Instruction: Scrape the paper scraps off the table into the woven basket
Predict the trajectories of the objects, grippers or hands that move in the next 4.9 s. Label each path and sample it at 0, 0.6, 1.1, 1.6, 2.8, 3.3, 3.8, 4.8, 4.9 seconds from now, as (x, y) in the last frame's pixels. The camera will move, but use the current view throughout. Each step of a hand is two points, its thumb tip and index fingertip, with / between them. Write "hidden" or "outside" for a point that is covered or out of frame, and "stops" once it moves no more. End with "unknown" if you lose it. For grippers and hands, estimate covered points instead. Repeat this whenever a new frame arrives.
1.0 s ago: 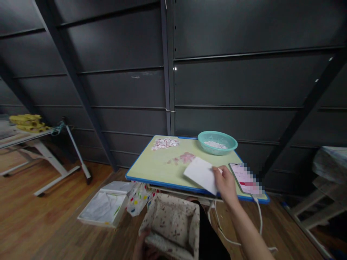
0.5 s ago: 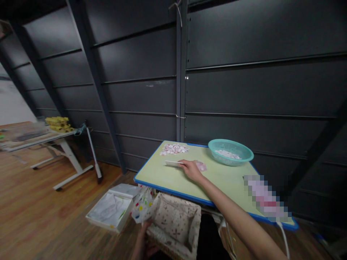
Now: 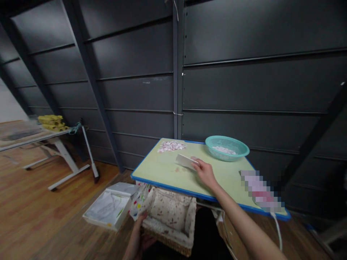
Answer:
white scraper card: (187, 162) (179, 164) (175, 181) (210, 167) (206, 166) (200, 168) (193, 167) stops
left hand: (148, 213)/(148, 214) (147, 208)/(147, 209) (150, 206)/(149, 205) (153, 211)/(150, 208) (154, 213)/(150, 210) (153, 213)/(148, 208) stops
right hand: (192, 165)/(189, 166) (185, 167)/(180, 166) (183, 182)/(178, 185) (216, 168)/(215, 167) (211, 168)/(209, 168) (206, 168)/(204, 169) (200, 168)/(198, 168) (196, 167)/(194, 168) (196, 167)/(194, 169)

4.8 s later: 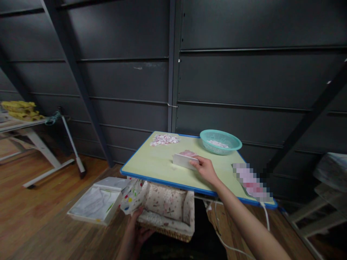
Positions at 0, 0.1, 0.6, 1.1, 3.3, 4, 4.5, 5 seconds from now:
white scraper card: (185, 162) (186, 162) (190, 166) (186, 171) (204, 164) (179, 171) (188, 162) (183, 154)
right hand: (191, 161)/(189, 162) (190, 161)/(188, 163) (195, 165)/(193, 163) (191, 168)/(191, 164) (210, 162)/(210, 158) (184, 167)/(185, 165) (192, 159)/(191, 156) (187, 153)/(186, 149)

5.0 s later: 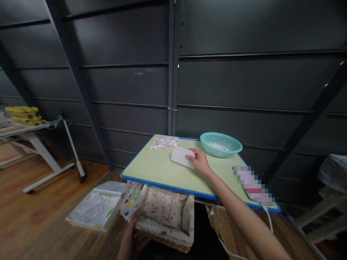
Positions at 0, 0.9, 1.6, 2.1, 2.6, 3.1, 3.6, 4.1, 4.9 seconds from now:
white scraper card: (183, 157) (190, 161) (190, 163) (186, 167) (183, 173) (185, 165) (183, 166) (180, 164) (190, 156)
right hand: (187, 156)/(186, 152) (194, 158)/(193, 155) (194, 160)/(194, 157) (191, 166)/(193, 162) (189, 169)/(191, 164) (189, 161)/(191, 158) (187, 164)/(190, 161) (184, 162)/(187, 159) (195, 152)/(195, 151)

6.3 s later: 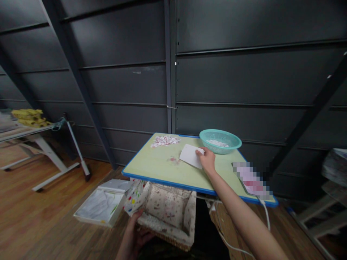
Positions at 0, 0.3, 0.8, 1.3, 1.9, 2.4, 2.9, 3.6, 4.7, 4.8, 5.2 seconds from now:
white scraper card: (192, 156) (190, 159) (187, 160) (189, 161) (180, 167) (182, 163) (177, 168) (183, 159) (182, 161) (181, 162) (179, 164)
right hand: (196, 151)/(196, 150) (195, 152)/(194, 151) (192, 153)/(191, 153) (192, 154)/(191, 154) (185, 161)/(187, 160) (187, 158)/(190, 158) (183, 162)/(185, 160) (187, 154)/(187, 153) (186, 156)/(186, 154) (185, 157)/(185, 155) (183, 159)/(183, 157)

